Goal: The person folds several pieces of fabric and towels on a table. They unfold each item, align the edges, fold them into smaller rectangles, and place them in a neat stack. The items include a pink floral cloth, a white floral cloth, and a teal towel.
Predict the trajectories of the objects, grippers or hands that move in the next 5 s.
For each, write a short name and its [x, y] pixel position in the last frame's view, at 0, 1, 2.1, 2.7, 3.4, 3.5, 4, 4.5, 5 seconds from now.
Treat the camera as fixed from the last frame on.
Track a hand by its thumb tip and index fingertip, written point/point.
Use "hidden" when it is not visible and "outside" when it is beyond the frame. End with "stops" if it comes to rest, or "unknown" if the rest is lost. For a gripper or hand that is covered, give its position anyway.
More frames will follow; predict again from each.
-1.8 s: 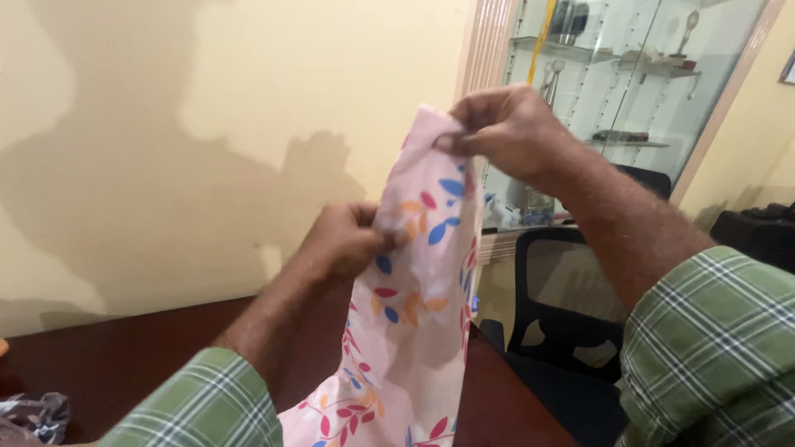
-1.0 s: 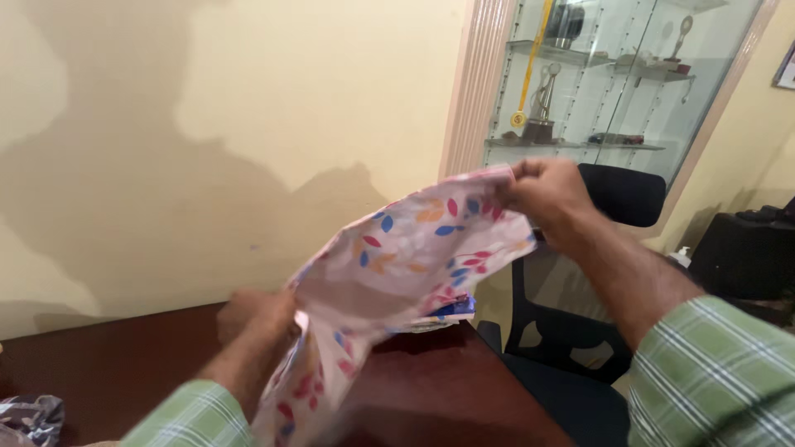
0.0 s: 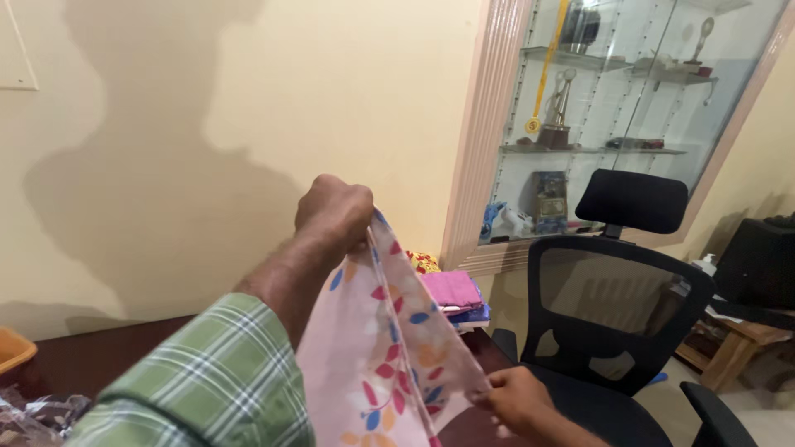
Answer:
pink floral cloth: [379, 354] [354, 325] [356, 300] [358, 295] [355, 308] [350, 314] [375, 334] [386, 346] [380, 336]
left hand: [359, 197]/[352, 209] [323, 141]/[330, 145] [327, 94]/[333, 101] [316, 83]/[333, 97] [296, 109]/[304, 113] [289, 121]/[294, 126] [246, 248]/[230, 246] [254, 253]/[272, 267] [257, 276]/[283, 271]
right hand: [469, 393]/[476, 398] [439, 387]/[424, 386] [445, 370]/[422, 369] [435, 367]/[440, 355] [444, 348]/[451, 339] [456, 350]/[454, 332] [513, 286]/[504, 278] [501, 294]/[499, 292] [501, 310]/[482, 309]

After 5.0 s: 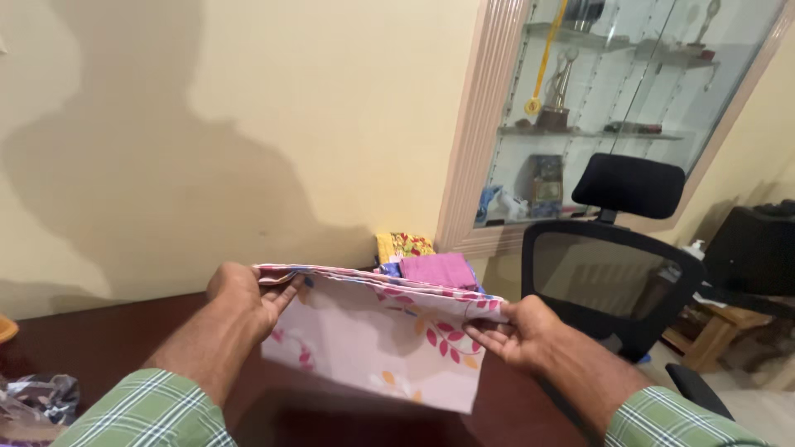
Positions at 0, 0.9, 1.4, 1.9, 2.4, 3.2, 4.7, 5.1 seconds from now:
pink floral cloth: [375, 333] [404, 375] [371, 410] [368, 411] [352, 412] [354, 419] [351, 427] [357, 415]
left hand: [247, 268]/[274, 263] [333, 392]/[327, 396] [461, 440]/[443, 427] [423, 436]/[423, 433] [377, 390]/[383, 393] [375, 344]/[392, 360] outside outside/[350, 421]
right hand: [501, 307]/[481, 305] [489, 428]/[492, 423] [454, 403]/[449, 412] [470, 375]/[469, 381] [420, 341]/[430, 329] [384, 362]/[392, 349] [417, 378]/[432, 382] [424, 370]/[433, 371]

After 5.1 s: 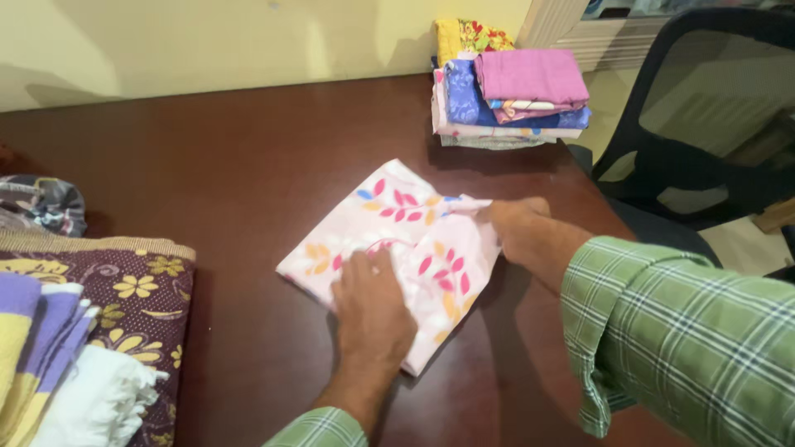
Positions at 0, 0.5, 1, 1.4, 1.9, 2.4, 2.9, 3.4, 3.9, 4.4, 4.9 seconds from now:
pink floral cloth: [395, 255] [397, 236] [426, 218] [409, 227] [425, 245] [438, 241] [496, 123] [524, 63] [503, 76] stops
left hand: [395, 298]/[388, 262] [439, 311]/[409, 276] [400, 233]/[403, 239] [365, 249]/[360, 240] [394, 269]/[358, 252] [428, 254]/[417, 248] [459, 115]/[470, 130] [454, 49]/[459, 56] [460, 50]/[429, 18] [489, 131]/[486, 79] [484, 141]/[492, 65]
right hand: [479, 214]/[490, 216] [490, 222]/[498, 220] [472, 128]/[476, 125] [430, 192]/[435, 177] [429, 226]/[438, 192] [444, 218]/[436, 217] [534, 85]/[511, 78] [597, 42]/[582, 58] [570, 75]/[583, 78] [521, 115]/[525, 52] [514, 134]/[518, 55]

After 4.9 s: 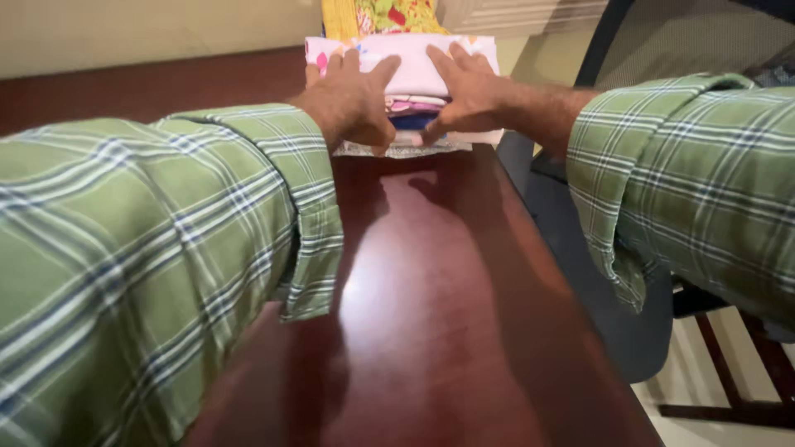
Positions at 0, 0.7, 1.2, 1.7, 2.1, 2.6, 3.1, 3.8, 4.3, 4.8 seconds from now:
pink floral cloth: [404, 68] [371, 65] stops
left hand: [379, 153]/[393, 57] [368, 110]/[344, 16] outside unknown
right hand: [427, 144]/[435, 47] [408, 131]/[428, 12] outside/[47, 87] unknown

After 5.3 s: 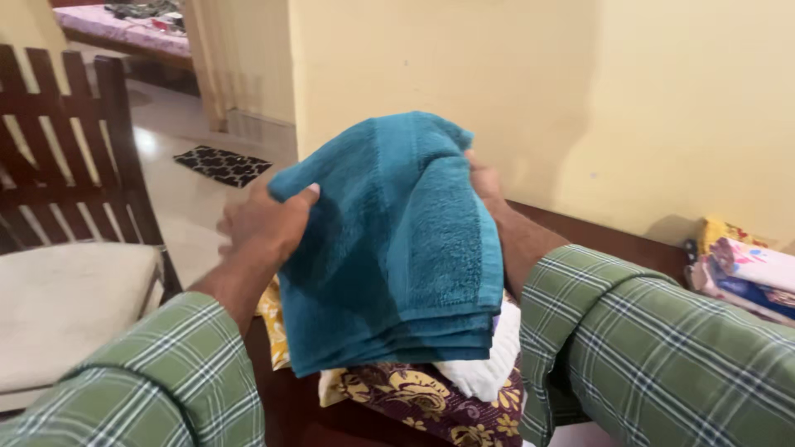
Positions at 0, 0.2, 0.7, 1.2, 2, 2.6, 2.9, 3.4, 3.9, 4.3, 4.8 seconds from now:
teal towel: [391, 248] [413, 230] [513, 245] [648, 250] [750, 314] [761, 318] [735, 310] [744, 309] outside outside [741, 309]
left hand: [314, 189]/[281, 191] [341, 193]/[316, 195] [508, 166]/[449, 149] [642, 171]/[615, 174] [765, 154]/[717, 164] [779, 188]/[725, 178] [776, 174]/[726, 168] [674, 153]/[647, 151] [725, 74]/[753, 75] [765, 46]/outside [660, 163]/[688, 188]
right hand: [464, 148]/[427, 154] [515, 145]/[481, 145] [585, 136]/[570, 138] [733, 105]/[703, 113] outside outside outside outside outside outside outside

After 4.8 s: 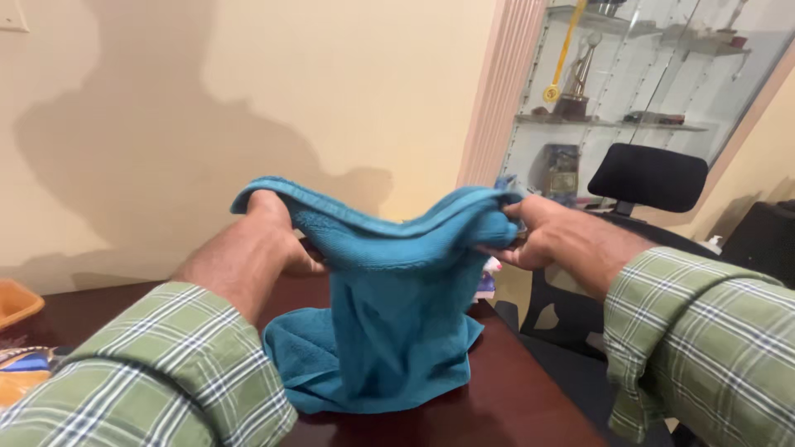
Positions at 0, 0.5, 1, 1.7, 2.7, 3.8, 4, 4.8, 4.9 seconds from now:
teal towel: [391, 304] [380, 330] [389, 336] [426, 298] [421, 293] [413, 329] [403, 347] [409, 344] [415, 339]
left hand: [276, 190]/[318, 204] [295, 204]/[316, 231] [373, 202]/[359, 220] [369, 311]/[355, 316] [413, 240]/[396, 241] [368, 332]/[364, 331] [361, 276]/[357, 278] [374, 319]/[359, 321] [380, 286]/[368, 298]
right hand: [503, 201]/[489, 217] [487, 269]/[497, 287] [437, 232]/[444, 225] [475, 134]/[491, 143] [475, 122]/[474, 132] [467, 191]/[470, 186] [418, 266]/[415, 194] [470, 228]/[478, 215] [450, 240]/[464, 213]

